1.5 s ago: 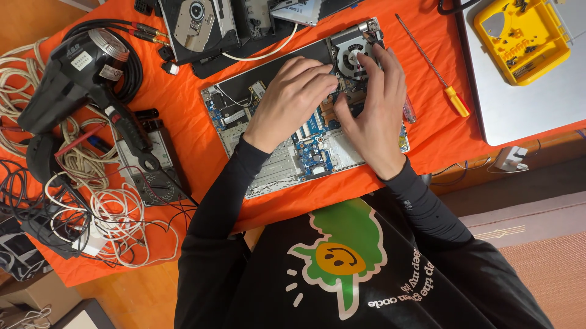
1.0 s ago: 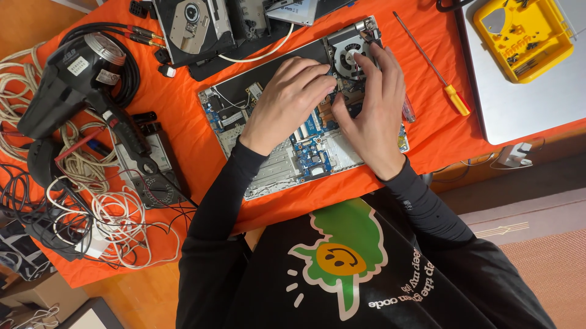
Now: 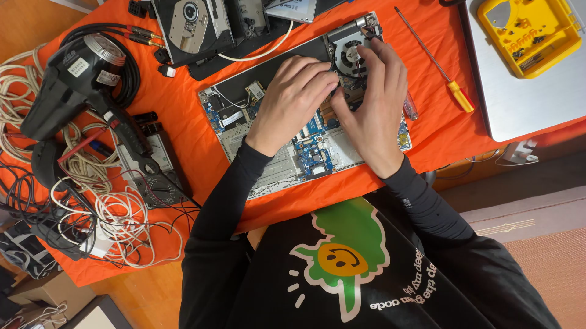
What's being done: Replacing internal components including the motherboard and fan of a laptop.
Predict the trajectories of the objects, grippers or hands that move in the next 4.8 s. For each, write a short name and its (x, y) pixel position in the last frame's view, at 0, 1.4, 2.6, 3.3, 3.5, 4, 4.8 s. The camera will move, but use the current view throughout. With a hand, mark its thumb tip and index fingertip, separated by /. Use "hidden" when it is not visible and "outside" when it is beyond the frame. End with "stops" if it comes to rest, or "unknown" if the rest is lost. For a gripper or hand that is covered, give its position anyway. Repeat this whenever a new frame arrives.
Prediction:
left hand: (330, 88)/(331, 77) (332, 60)/(331, 58) (322, 80)/(328, 73) (323, 82)/(331, 74) (325, 80)/(333, 73) (325, 83)/(337, 74) (330, 64)/(336, 55)
right hand: (340, 91)/(362, 51) (341, 89)/(361, 53) (343, 90)/(374, 50) (343, 91)/(374, 52) (343, 90)/(374, 54) (342, 90)/(368, 60) (341, 91)/(367, 65)

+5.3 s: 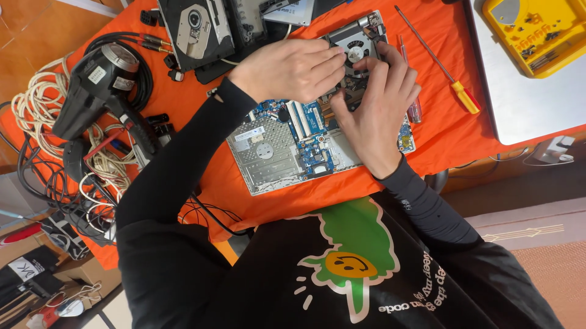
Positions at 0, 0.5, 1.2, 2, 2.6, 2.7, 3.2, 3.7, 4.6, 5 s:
silver and black laptop cooling fan: (355, 53) (354, 50) (355, 53) (356, 56) (354, 58) (354, 57) (352, 56) (349, 63) (356, 69) (356, 71)
left hand: (327, 68)/(336, 60) (327, 84)/(330, 76) (321, 78)/(323, 76) (331, 88)/(324, 67) (330, 90)/(324, 70) (329, 90)/(324, 68) (327, 87)/(323, 60) (324, 98)/(321, 76) (317, 99)/(331, 90) (320, 101)/(327, 91)
right hand: (339, 93)/(363, 71) (354, 98)/(374, 70) (366, 101)/(376, 79) (347, 75)/(384, 25) (342, 73)/(366, 20) (343, 73)/(365, 22) (338, 72)/(361, 22) (337, 79)/(346, 35) (351, 116)/(362, 89) (347, 114)/(361, 85)

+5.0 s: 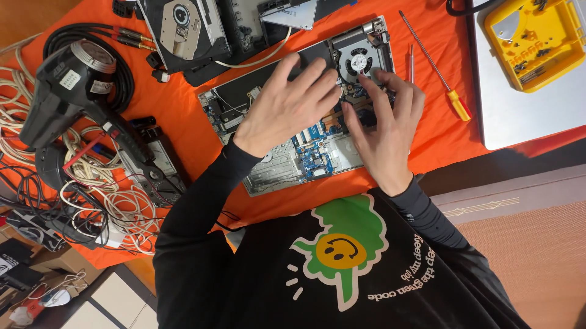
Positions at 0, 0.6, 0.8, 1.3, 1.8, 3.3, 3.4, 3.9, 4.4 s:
left hand: (318, 94)/(326, 83) (323, 94)/(330, 80) (321, 95)/(329, 79) (319, 93)/(330, 84) (321, 98)/(333, 88) (336, 100)/(339, 89) (339, 99)/(339, 87) (332, 86)/(345, 76) (338, 83)/(346, 70)
right hand: (346, 108)/(363, 78) (346, 107)/(363, 77) (344, 108)/(361, 78) (345, 106)/(365, 76) (346, 108)/(367, 78) (349, 107)/(369, 78) (349, 107)/(370, 80) (347, 104)/(366, 89) (343, 106)/(362, 97)

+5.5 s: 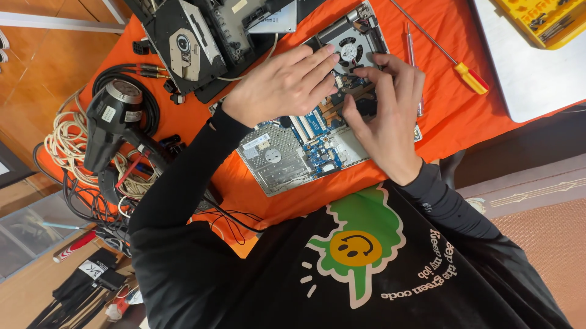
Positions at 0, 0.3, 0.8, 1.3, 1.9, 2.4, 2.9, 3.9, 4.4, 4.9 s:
left hand: (323, 80)/(320, 73) (326, 81)/(323, 70) (329, 84)/(327, 69) (329, 86)/(332, 75) (329, 88)/(329, 80) (324, 85)/(331, 79) stops

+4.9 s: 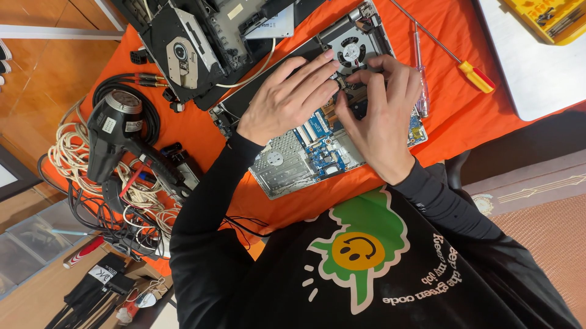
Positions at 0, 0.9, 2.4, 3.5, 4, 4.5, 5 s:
silver and black laptop cooling fan: (351, 52) (352, 51) (351, 56) (344, 46) (344, 46) (344, 46) (356, 41)
left hand: (325, 90)/(328, 81) (318, 73)/(326, 70) (327, 70)/(328, 60) (327, 77)/(326, 61) (330, 79)/(323, 75) (313, 65)/(307, 63) (314, 62)/(311, 60)
right hand: (342, 96)/(358, 81) (342, 94)/(359, 91) (346, 95)/(361, 92) (356, 94)/(390, 49) (354, 89)/(389, 46) (357, 93)/(383, 51) (347, 22)/(355, 2)

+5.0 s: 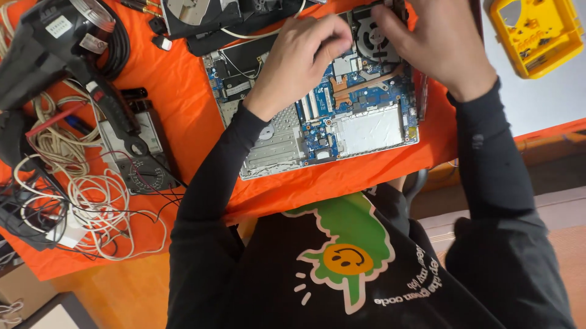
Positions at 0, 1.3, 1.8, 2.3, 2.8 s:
left hand: (346, 42)/(341, 39) (317, 120)/(305, 53) (322, 117)/(309, 57) (332, 109)/(307, 59) (355, 80)/(312, 57)
right hand: (380, 17)/(387, 3) (340, 69)/(349, 62) (339, 61)/(345, 47) (343, 59)/(348, 44) (348, 59)/(351, 45)

